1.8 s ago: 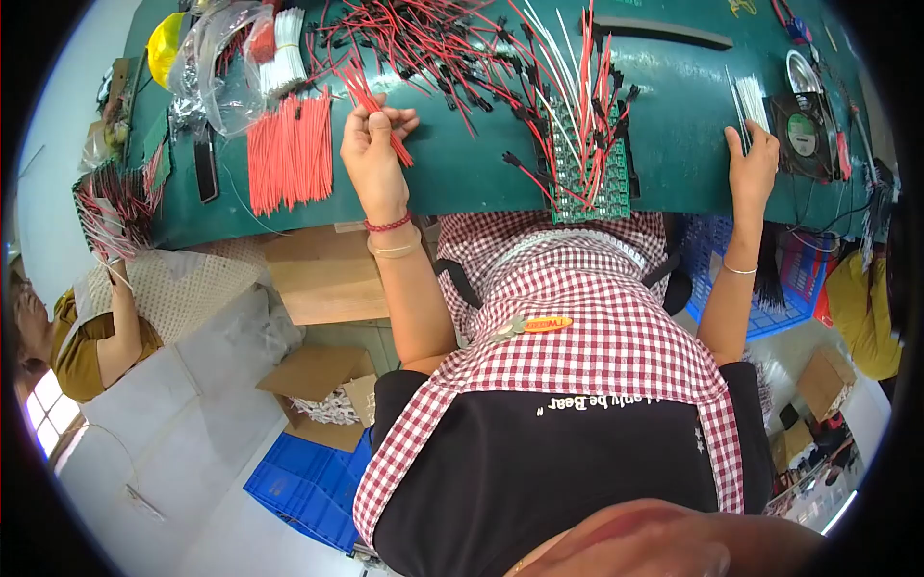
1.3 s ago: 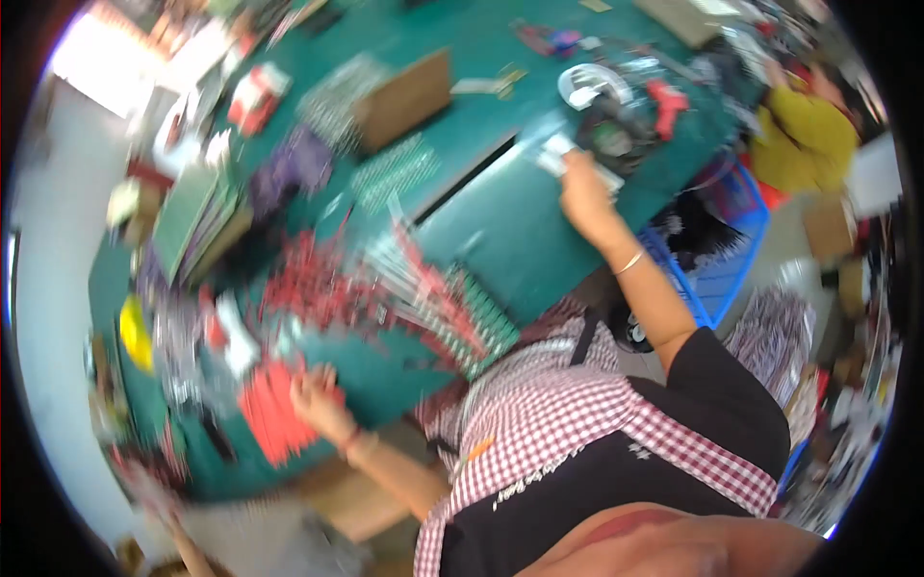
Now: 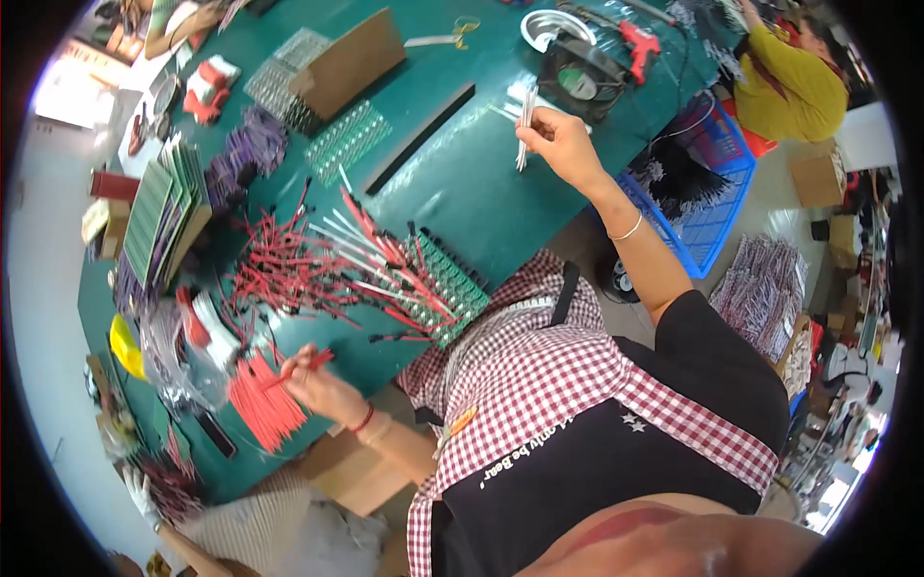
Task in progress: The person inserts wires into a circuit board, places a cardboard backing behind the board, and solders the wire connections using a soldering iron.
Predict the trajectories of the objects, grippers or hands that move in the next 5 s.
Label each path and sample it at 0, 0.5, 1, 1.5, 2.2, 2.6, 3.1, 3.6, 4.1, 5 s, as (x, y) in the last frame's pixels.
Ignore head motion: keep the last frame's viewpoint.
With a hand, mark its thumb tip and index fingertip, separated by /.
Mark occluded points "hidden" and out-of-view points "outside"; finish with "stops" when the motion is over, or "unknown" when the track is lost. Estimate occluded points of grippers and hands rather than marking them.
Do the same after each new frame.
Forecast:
bundle of red wires: (299, 369) (288, 404) (426, 181) (376, 208) (379, 206) (380, 206) (372, 211) (388, 202) stops
bundle of white wires: (525, 125) (541, 132) (520, 137) (411, 188) (406, 193) (404, 195) (404, 204) (427, 182) (418, 193) (406, 210)
left hand: (290, 369)/(302, 358) (285, 397)/(283, 384) (426, 207)/(420, 200) (381, 228)/(376, 224) (385, 223)/(378, 223) (384, 225)/(379, 223) (381, 226)/(375, 222) (394, 223)/(388, 219) (390, 227)/(384, 225) (389, 228)/(381, 228)
right hand: (517, 132)/(518, 129) (533, 140)/(528, 138) (513, 148)/(507, 147) (405, 201)/(410, 202) (406, 211)/(405, 203) (405, 212)/(406, 202) (403, 211)/(406, 203) (420, 192)/(435, 193) (415, 211)/(414, 208) (406, 224)/(410, 217)

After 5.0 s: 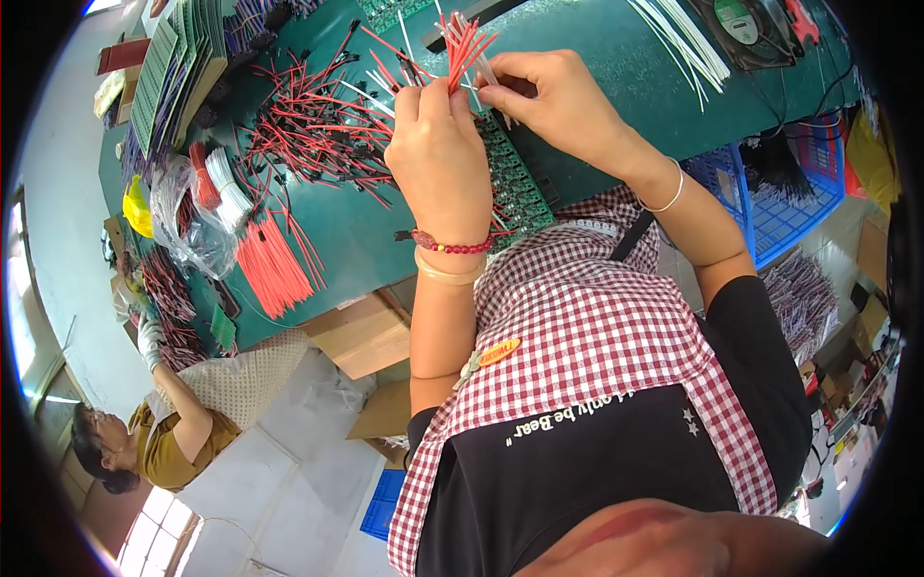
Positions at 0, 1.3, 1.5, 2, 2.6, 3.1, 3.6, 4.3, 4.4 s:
bundle of red wires: (458, 66) (458, 72) (459, 70) (460, 71) (459, 73) (464, 74) (467, 75) (426, 94) (431, 93)
bundle of white wires: (487, 75) (577, 70) (591, 75) (575, 83) (527, 88) (516, 91) (517, 91) (507, 98) (507, 98)
right hand: (482, 92)/(489, 84) (568, 79)/(577, 79) (581, 81)/(566, 77) (562, 95)/(553, 97) (515, 104)/(512, 105) (507, 107)/(503, 106) (507, 106)/(503, 105) (499, 115)/(496, 110) (497, 116)/(494, 109)

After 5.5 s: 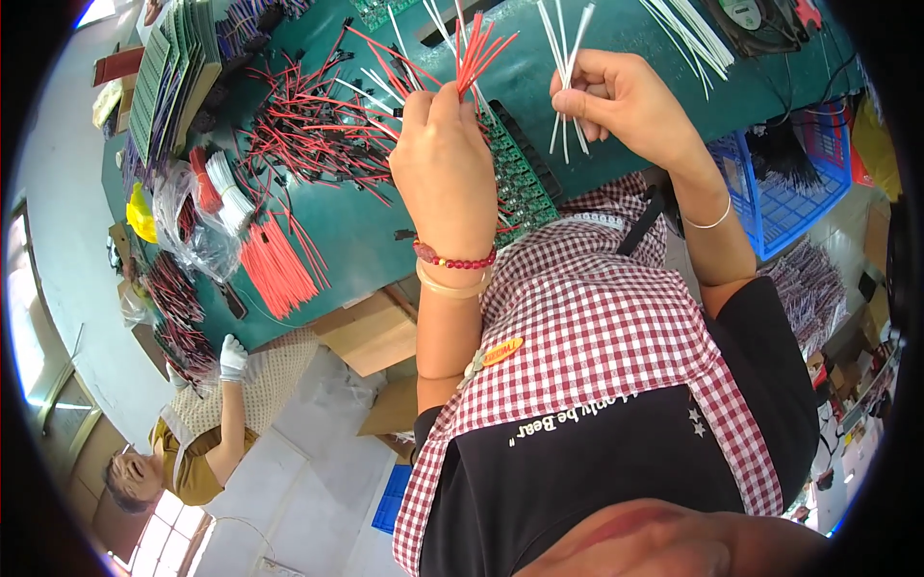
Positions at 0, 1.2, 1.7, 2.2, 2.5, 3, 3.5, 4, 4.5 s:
bundle of red wires: (468, 72) (401, 106) (499, 113) (481, 98) (483, 93) stops
bundle of white wires: (564, 81) (533, 91) (526, 88) (508, 104) (507, 100) (538, 93) stops
left hand: (465, 107)/(455, 92) (435, 113)/(410, 109) (495, 137)/(483, 117) (471, 127)/(464, 106) (471, 125)/(464, 105) (472, 123)/(465, 105) stops
right hand: (557, 98)/(557, 99) (523, 108)/(525, 100) (514, 105)/(526, 95) (502, 121)/(503, 102) (504, 115)/(491, 76) (528, 109)/(532, 79) (538, 119)/(520, 68) (538, 121)/(527, 75) (537, 123)/(524, 75)

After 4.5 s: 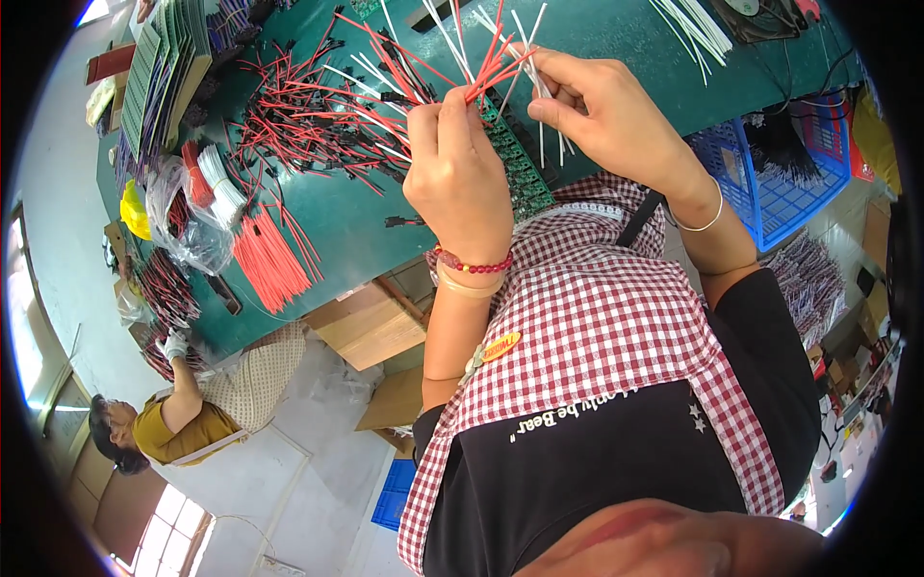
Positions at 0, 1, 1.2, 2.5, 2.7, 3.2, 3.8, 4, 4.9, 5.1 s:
bundle of red wires: (482, 81) (505, 109) (523, 117) (485, 110) (486, 111) (487, 108) (486, 107) (486, 107) (469, 92) (450, 125)
bundle of white wires: (537, 81) outside outside (548, 82) (542, 85) (533, 91) (522, 84) (510, 75) (503, 29) (507, 7)
left hand: (471, 105)/(462, 92) (492, 148)/(485, 128) (513, 146)/(509, 120) (472, 136)/(460, 123) (477, 134)/(466, 120) (473, 135)/(463, 119) (473, 135)/(462, 119) (472, 134)/(461, 118) (472, 133)/(452, 109) (459, 146)/(462, 130)
right hand: (532, 107)/(518, 59) outside outside (532, 101)/(528, 92) (526, 102)/(523, 96) (520, 110)/(519, 98) (508, 99)/(514, 87) (503, 94)/(502, 76) outside outside

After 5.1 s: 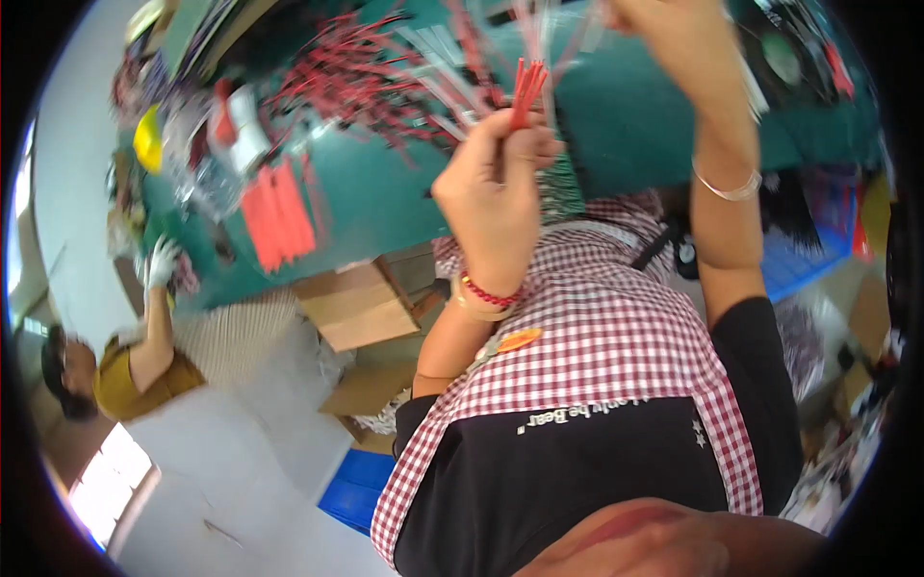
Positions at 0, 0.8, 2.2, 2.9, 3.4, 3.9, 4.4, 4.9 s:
bundle of red wires: (523, 107) (537, 128) (560, 115) (562, 126) (569, 131) (570, 131) (571, 131) (528, 157)
bundle of white wires: (599, 20) (633, 105) (589, 121) (589, 94) (599, 115) (596, 110) (594, 116) (587, 99)
left hand: (526, 127)/(531, 115) (539, 153)/(530, 141) (545, 137)/(540, 124) (545, 143)/(538, 135) (554, 146)/(545, 137) unknown
right hand: outside (620, 117)/(615, 106) (577, 135)/(575, 121) (585, 93)/(594, 84) (586, 129)/(591, 119) (581, 129)/(586, 120) (576, 144)/(574, 125) (583, 95)/(586, 71)

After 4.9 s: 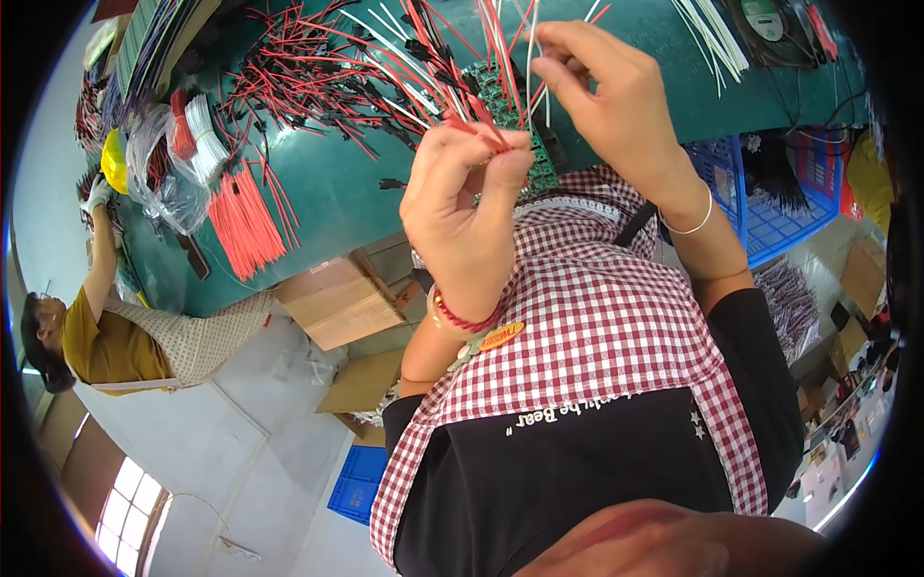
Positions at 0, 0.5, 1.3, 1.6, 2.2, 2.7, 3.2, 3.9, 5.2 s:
bundle of red wires: (484, 134) (503, 138) (529, 127) (527, 121) (501, 160) (520, 152) (531, 150) (533, 151) (530, 161)
bundle of white wires: (543, 65) (582, 106) (562, 89) (546, 81) hidden hidden hidden hidden hidden
pair of white wires: hidden hidden hidden hidden (695, 16) (689, 18) (651, 108) (618, 123) (589, 119)
left hand: (525, 150)/(507, 140) (520, 151)/(504, 139) (520, 138)/(509, 130) (517, 138)/(507, 130) (528, 167)/(509, 160) (523, 158)/(509, 152) (521, 154)/(510, 150) (523, 156)/(511, 149) (534, 162)/(519, 158)
right hand: (539, 62)/(539, 36) (565, 129)/(576, 127) (547, 133)/(560, 121) (618, 69)/(621, 65) (708, 23)/(712, 20) (695, 18)/(704, 24) (652, 106)/(647, 94) (599, 134)/(601, 123) (579, 129)/(576, 94)

